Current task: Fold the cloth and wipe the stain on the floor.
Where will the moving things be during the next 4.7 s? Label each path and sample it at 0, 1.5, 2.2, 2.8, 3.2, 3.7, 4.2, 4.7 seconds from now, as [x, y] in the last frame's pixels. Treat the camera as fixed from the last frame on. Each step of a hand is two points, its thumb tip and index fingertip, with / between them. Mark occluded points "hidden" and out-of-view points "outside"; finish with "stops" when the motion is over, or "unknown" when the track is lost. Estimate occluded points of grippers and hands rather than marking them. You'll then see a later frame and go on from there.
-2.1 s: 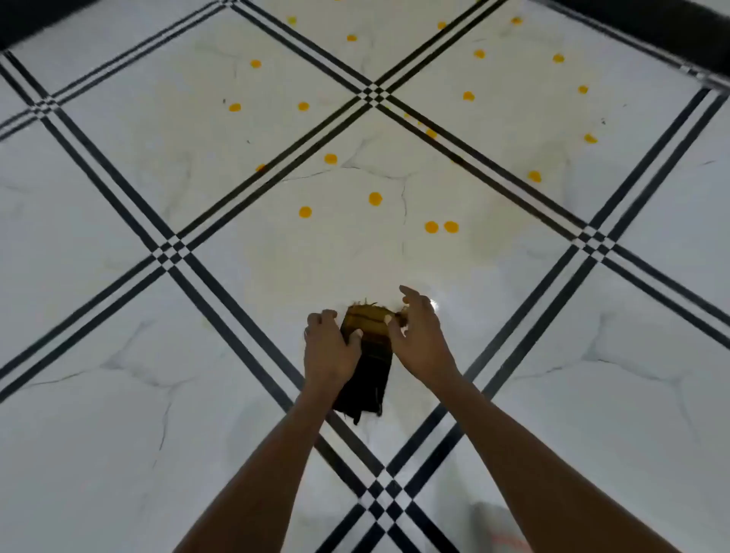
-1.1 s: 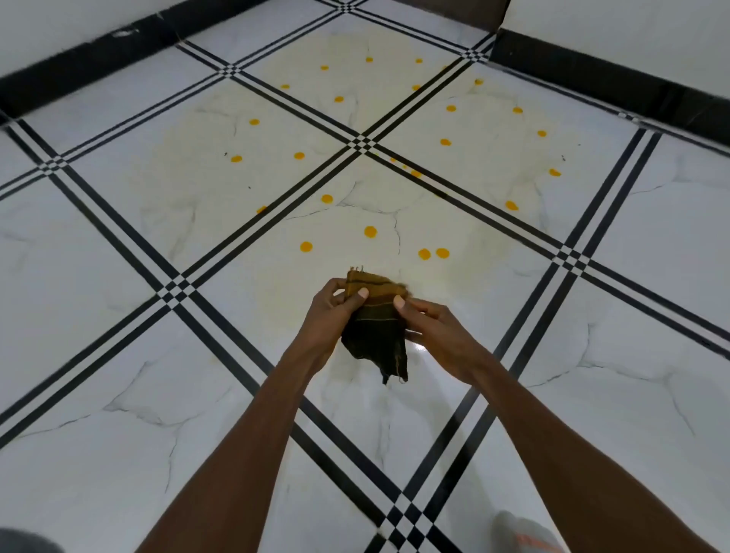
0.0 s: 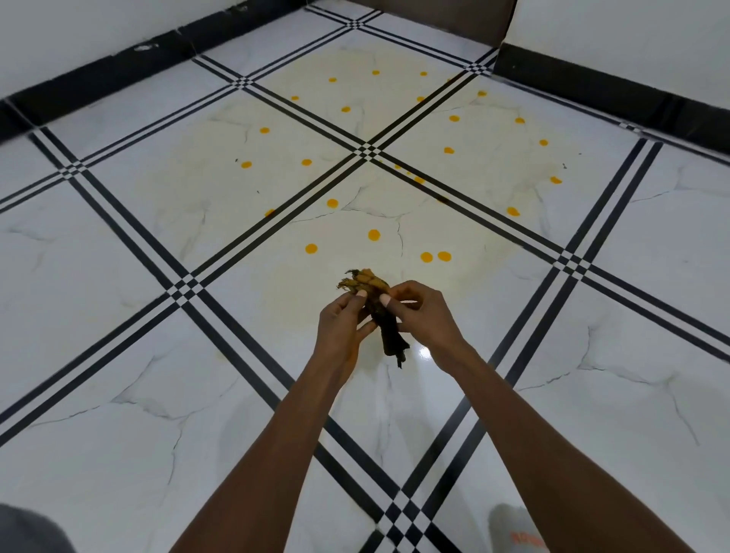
black and yellow plaid cloth: [379, 310] [420, 264] [339, 239] [339, 252] [303, 228] [340, 214] [372, 221] [418, 224]
left hand: [363, 295]/[376, 290] [324, 271]/[323, 269] [286, 257]/[276, 239] [286, 252]/[270, 239] [291, 252]/[272, 238] [293, 250]/[272, 238] [295, 252]/[274, 238] [350, 252]/[340, 233]
right hand: [382, 296]/[386, 300] [395, 276]/[397, 254] [321, 253]/[318, 230] [326, 270]/[313, 248] [286, 244]/[279, 222] [318, 217]/[319, 206] [348, 228]/[349, 210] [392, 226]/[396, 215]

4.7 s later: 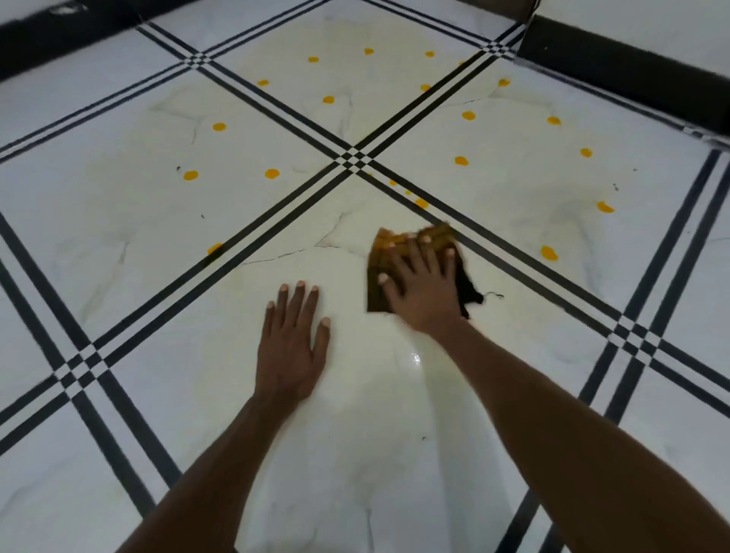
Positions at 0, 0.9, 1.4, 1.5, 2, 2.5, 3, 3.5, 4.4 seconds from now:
black and yellow plaid cloth: [420, 271] [460, 302] [461, 269] [462, 252] [474, 233] [469, 274] [469, 173] [453, 163] [511, 264]
left hand: [321, 320]/[309, 287] [435, 275]/[423, 275] [456, 218]/[466, 211] [450, 203]/[456, 199] [428, 250]/[448, 238] [378, 254]/[382, 246] [363, 203]/[358, 186] [359, 200]/[349, 178] [364, 200]/[356, 180]
right hand: [383, 277]/[390, 255] [460, 284]/[452, 247] [471, 267]/[470, 254] [485, 250]/[492, 240] [495, 275]/[498, 263] [439, 262]/[446, 239] [443, 163]/[454, 151] [431, 162]/[432, 142] [489, 270]/[480, 238]

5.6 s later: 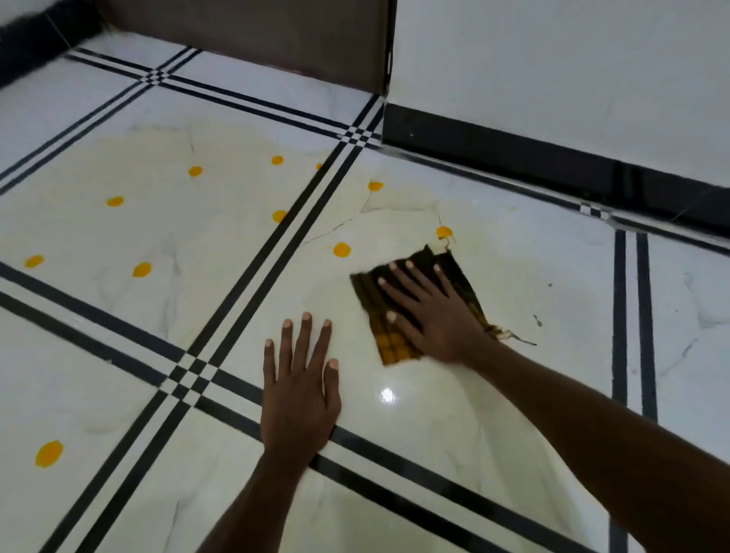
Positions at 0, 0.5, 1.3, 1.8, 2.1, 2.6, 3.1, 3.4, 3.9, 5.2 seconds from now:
black and yellow plaid cloth: [417, 306] [429, 235] [389, 248] [361, 238] [386, 193] [377, 293] [371, 286] [364, 200] [371, 190] [344, 197]
left hand: [330, 364]/[322, 324] [330, 364]/[322, 322] [311, 297]/[295, 262] [311, 296]/[294, 262] [310, 295]/[293, 262] [308, 296]/[293, 262] [308, 294]/[293, 262] [307, 295]/[293, 262] [255, 255]/[239, 232] [256, 246]/[235, 228]
right hand: [396, 313]/[387, 280] [400, 228]/[410, 204] [373, 261]/[360, 231] [342, 255]/[328, 229] [354, 189]/[365, 169] [344, 301]/[343, 264] [343, 288]/[347, 254] [336, 193]/[345, 174] [349, 188]/[347, 170] [320, 204]/[310, 182]

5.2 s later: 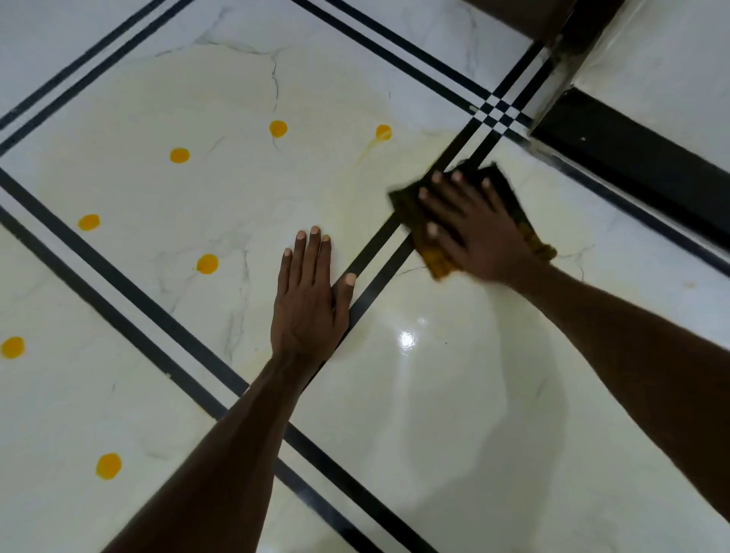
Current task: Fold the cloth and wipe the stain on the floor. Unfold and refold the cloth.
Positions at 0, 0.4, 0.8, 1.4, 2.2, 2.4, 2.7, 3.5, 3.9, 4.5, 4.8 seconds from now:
black and yellow plaid cloth: [467, 222] [410, 279] [404, 270] [479, 370] [563, 394] [621, 433] [668, 437] outside outside [611, 483] [619, 452]
left hand: [344, 274]/[321, 237] [338, 273]/[323, 240] [348, 280]/[333, 252] [477, 330]/[453, 312] [588, 332]/[522, 220] [683, 486]/[611, 430] [686, 439]/[650, 412] unknown
right hand: [432, 226]/[425, 187] [373, 294]/[358, 255] [372, 275]/[368, 237] [524, 340]/[503, 321] [660, 411]/[605, 345] [685, 410]/[606, 343] outside/[676, 357] outside/[678, 374] outside/[640, 406] outside/[671, 362] outside

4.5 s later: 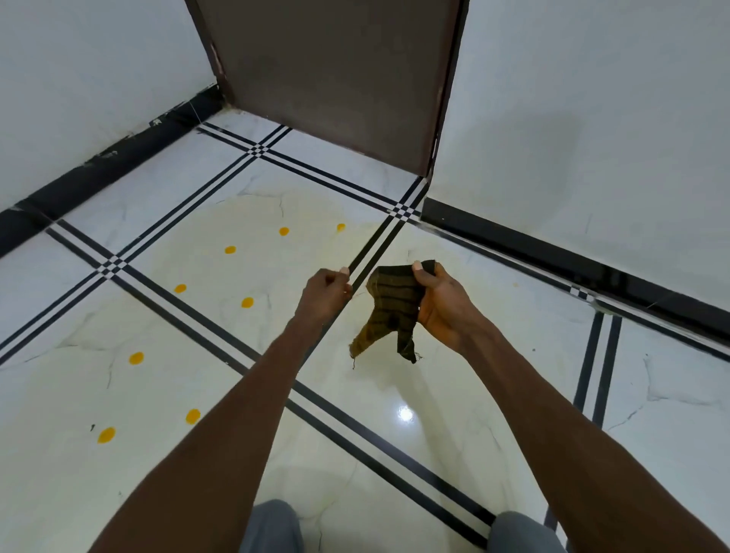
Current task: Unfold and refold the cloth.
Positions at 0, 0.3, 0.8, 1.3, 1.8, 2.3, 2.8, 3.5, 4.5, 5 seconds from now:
black and yellow plaid cloth: [395, 304] [390, 290] [381, 298] [381, 294] [380, 299] [409, 324] [398, 335] [403, 388] hidden hidden
left hand: [348, 268]/[349, 283] [355, 267]/[383, 292] [351, 276]/[345, 273] [367, 291]/[363, 266] [360, 270]/[355, 277] [381, 397]/[355, 355] [375, 453]/[357, 385] [351, 416]/[342, 405] unknown
right hand: [411, 266]/[403, 268] [417, 256]/[402, 260] [410, 280]/[428, 260] [408, 290]/[412, 278] [418, 274]/[406, 272] [429, 295]/[413, 295] [414, 309]/[403, 305] [426, 367]/[406, 354] unknown

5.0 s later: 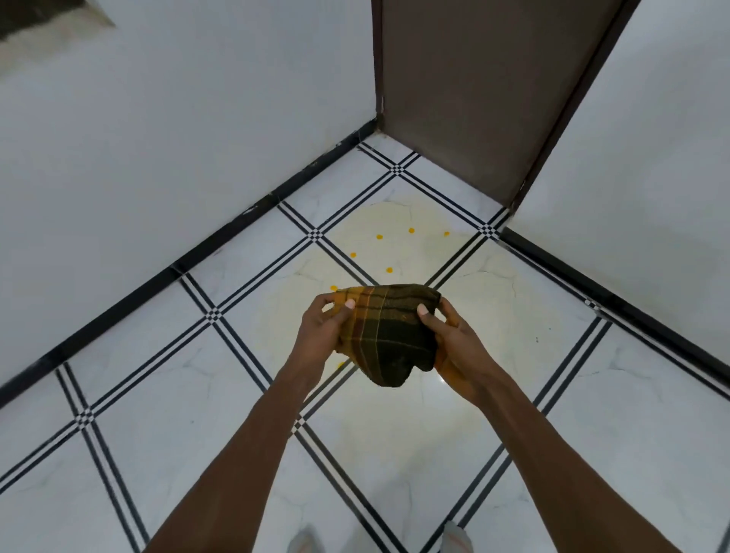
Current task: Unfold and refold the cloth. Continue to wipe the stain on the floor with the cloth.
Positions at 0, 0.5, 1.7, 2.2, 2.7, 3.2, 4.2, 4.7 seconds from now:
black and yellow plaid cloth: [386, 331] [332, 334] [338, 360] [377, 321] [359, 313] [357, 317] [329, 332] [333, 323]
left hand: [352, 298]/[350, 296] [283, 313]/[287, 312] [305, 333]/[305, 335] [312, 298]/[314, 295] [310, 301]/[314, 292] [306, 294]/[310, 286] [305, 285]/[307, 275] [305, 285]/[307, 275]
right hand: [421, 309]/[413, 295] [346, 310]/[342, 302] [329, 355]/[342, 348] [365, 311]/[381, 307] [347, 308]/[361, 300] [347, 311]/[360, 303] [318, 329]/[331, 318] [324, 317]/[337, 310]

